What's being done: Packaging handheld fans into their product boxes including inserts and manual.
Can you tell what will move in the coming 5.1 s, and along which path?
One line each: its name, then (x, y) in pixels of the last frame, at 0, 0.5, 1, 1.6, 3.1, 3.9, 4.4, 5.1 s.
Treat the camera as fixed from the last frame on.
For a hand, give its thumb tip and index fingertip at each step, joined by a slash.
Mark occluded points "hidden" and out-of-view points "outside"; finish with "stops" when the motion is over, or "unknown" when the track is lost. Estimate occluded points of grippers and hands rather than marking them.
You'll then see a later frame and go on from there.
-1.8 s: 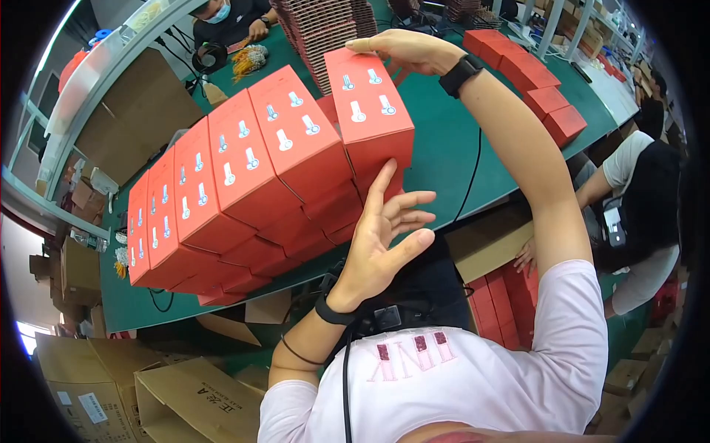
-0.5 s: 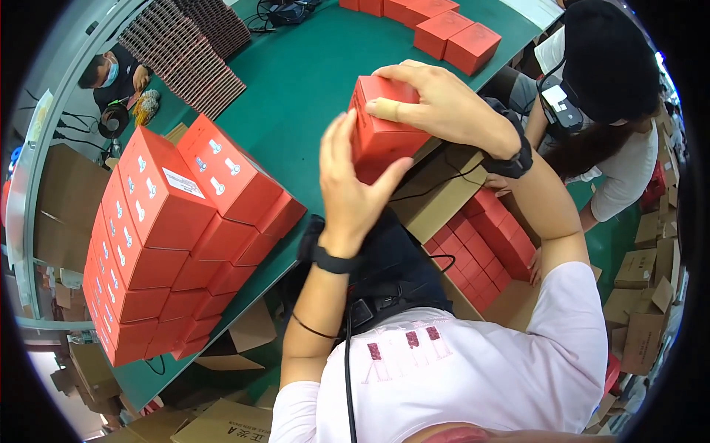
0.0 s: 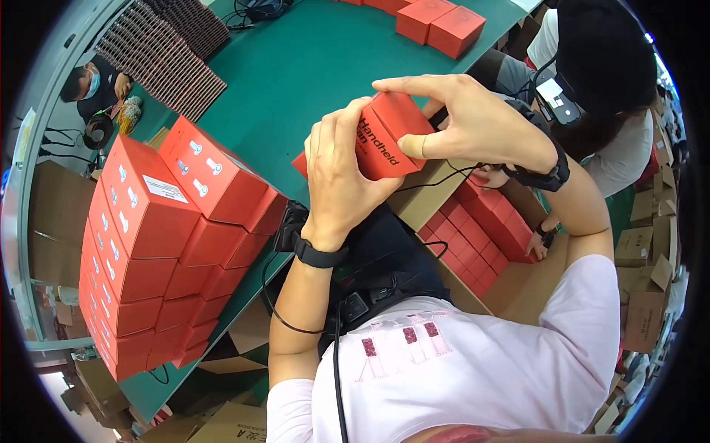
red handheld fan box: (372, 142) (405, 157) (393, 172) (381, 180) (419, 188) (419, 181) (448, 156) (393, 137)
left hand: (398, 166)/(370, 99) (411, 184)/(413, 110) (408, 193)/(418, 127) (397, 195)/(397, 130) (403, 212)/(416, 149) (399, 205)/(410, 140) (397, 187)/(386, 115) (382, 174)/(355, 136)
right hand: (408, 142)/(380, 79) (432, 161)/(405, 120) (428, 159)/(403, 130) (414, 162)/(395, 129) (416, 187)/(409, 157) (423, 167)/(406, 145) (470, 149)/(455, 126) (432, 154)/(418, 145)

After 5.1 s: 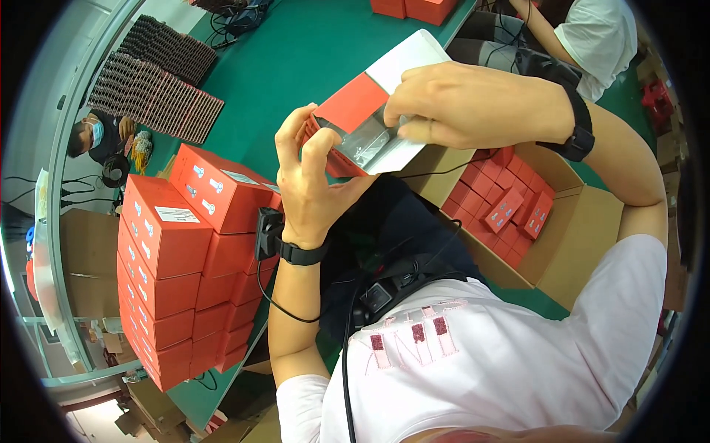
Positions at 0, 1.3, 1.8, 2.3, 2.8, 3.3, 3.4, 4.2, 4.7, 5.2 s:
red handheld fan box: (349, 127) (305, 121) (278, 134) stops
clear plastic tray: (366, 142) (383, 75) hidden hidden hidden (358, 79) stops
white protective pouch: hidden (378, 78) (419, 53) (384, 24) (267, 34) (369, 127) (365, 131) (345, 160) (341, 162) (339, 162)
gray handheld fan: hidden hidden hidden hidden hidden (417, 167) (421, 168) (398, 192) stops
left hand: (377, 159)/(335, 130) (344, 126)/(320, 79) (410, 81)/(380, 55) (410, 61)/(360, 33) (312, 15)/(244, 33) (295, 108)/(350, 85) (298, 111)/(347, 89) (298, 138)/(336, 122) (284, 140)/(327, 114) (270, 137)/(319, 109)
right hand: (416, 131)/(401, 124) (426, 56)/(418, 48) (423, 30)/(425, 29) unknown

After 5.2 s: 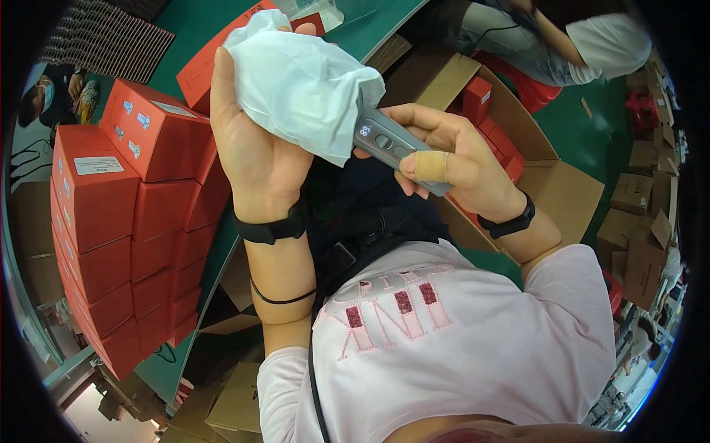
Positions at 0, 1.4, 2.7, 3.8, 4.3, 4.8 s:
red handheld fan box: (213, 64) (213, 64) (230, 61) (232, 59) (234, 64) (246, 65)
clear plastic tray: (338, 11) (338, 11) (338, 11) (338, 11) outside outside
white protective pouch: (302, 89) (329, 75) outside outside outside outside
left hand: (215, 55)/(283, 23) (342, 63)/(349, 46) (316, 44)/(259, 6) (320, 51)/outside (323, 39)/(281, 1) (330, 32)/(277, 1)
right hand: (406, 166)/(370, 123) (460, 136)/(485, 106) outside outside outside outside

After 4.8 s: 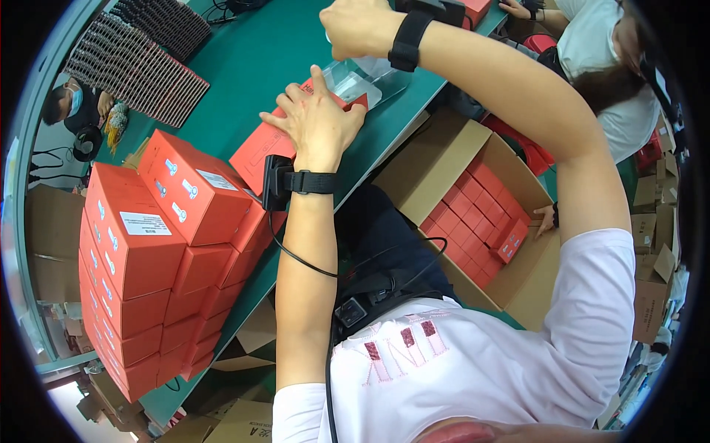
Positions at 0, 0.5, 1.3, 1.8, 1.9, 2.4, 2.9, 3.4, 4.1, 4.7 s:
red handheld fan box: (283, 138) (281, 143) (282, 136) (281, 140) (282, 139) (282, 142) (279, 141) (321, 108) (325, 125) (325, 125)
clear plastic tray: (368, 83) (368, 83) (368, 83) (368, 83) (368, 83) (368, 83) (357, 77) (370, 32) (301, 49) (294, 77)
white protective pouch: (382, 63) (354, 82) (370, 64) (364, 59) (365, 56) (363, 68) (351, 76) (375, 32) (289, 58) hidden
left hand: (358, 109)/(311, 71) (353, 115)/(312, 77) (346, 115)/(340, 80) (354, 117)/(326, 85) (359, 114)/(328, 85) (364, 107)/(326, 90) (340, 120)/(309, 71) (359, 105)/(300, 49) (336, 73)/(239, 28) (320, 94)/(231, 59)
right hand: (340, 34)/(345, 27) (348, 84)/(367, 74) (390, 43)/(381, 30) (378, 50)/(371, 25) (373, 41)/(370, 20) (378, 31)/(388, 11) (356, 54)/(363, 59) (406, 8)/(383, 9) (359, 65)/(302, 22) (348, 68)/(335, 25)

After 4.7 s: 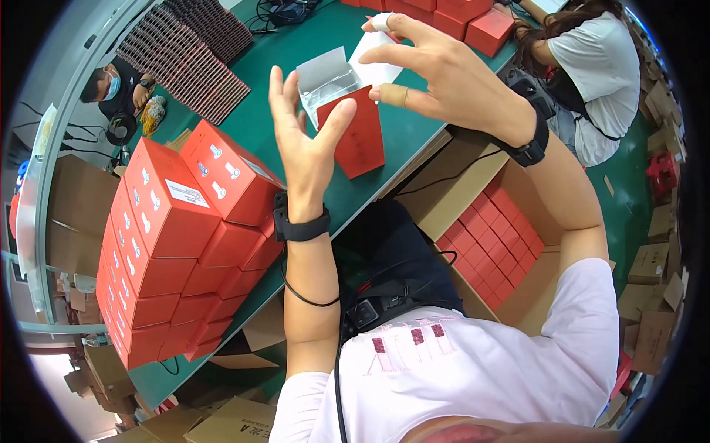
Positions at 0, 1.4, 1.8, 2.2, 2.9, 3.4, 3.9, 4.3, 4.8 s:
red handheld fan box: (351, 124) (352, 130) (271, 48) (260, 68) (242, 72) stops
red handheld fan box: (172, 197) (172, 197) (172, 197) (172, 197) (172, 197) (169, 194) (388, 130) (416, 148) (414, 146)
left hand: (354, 104)/(279, 67) (387, 188)/(311, 160) (402, 239)/(396, 221) (406, 240)/(401, 223) (401, 233)/(394, 212) (187, 287)/(193, 229) (401, 234)/(253, 130) (441, 183)/(395, 105) (448, 156)/(427, 105)
right hand: (378, 84)/(369, 48) (342, 144)/(333, 70) (250, 42)/(232, 22) (256, 57)/(213, 37) (128, 110)/(157, 79) (128, 143)/(156, 145) (384, 96)/(339, 97) (437, 86)/(424, 64) (445, 142)/(440, 85)

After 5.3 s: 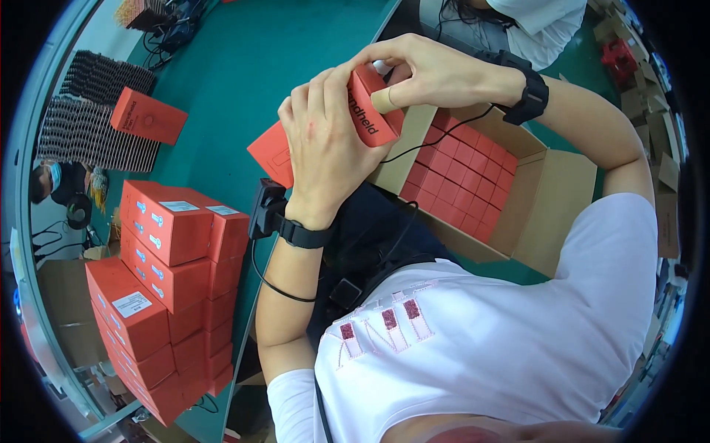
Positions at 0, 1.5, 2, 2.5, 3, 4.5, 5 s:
red handheld fan box: (338, 124) (365, 286) (387, 299) (260, 142) (275, 128) (239, 145) (237, 144)
clear plastic tray: hidden hidden hidden hidden (297, 121) (318, 80) hidden
fan in white pouch: hidden hidden hidden hidden hidden (302, 74) (263, 53)
left hand: (383, 124)/(355, 66) (369, 310)/(371, 234) (381, 342)/(397, 259) (340, 151)/(220, 100) (326, 139)/(239, 100) (311, 94)/(273, 65) (302, 74)/(242, 45)
right hand: (374, 103)/(355, 77) (406, 288)/(355, 262) (429, 317)/(406, 289) (349, 98)/(336, 83) (340, 117)/(304, 95) (312, 51)/(324, 47) (249, 30)/(257, 28)

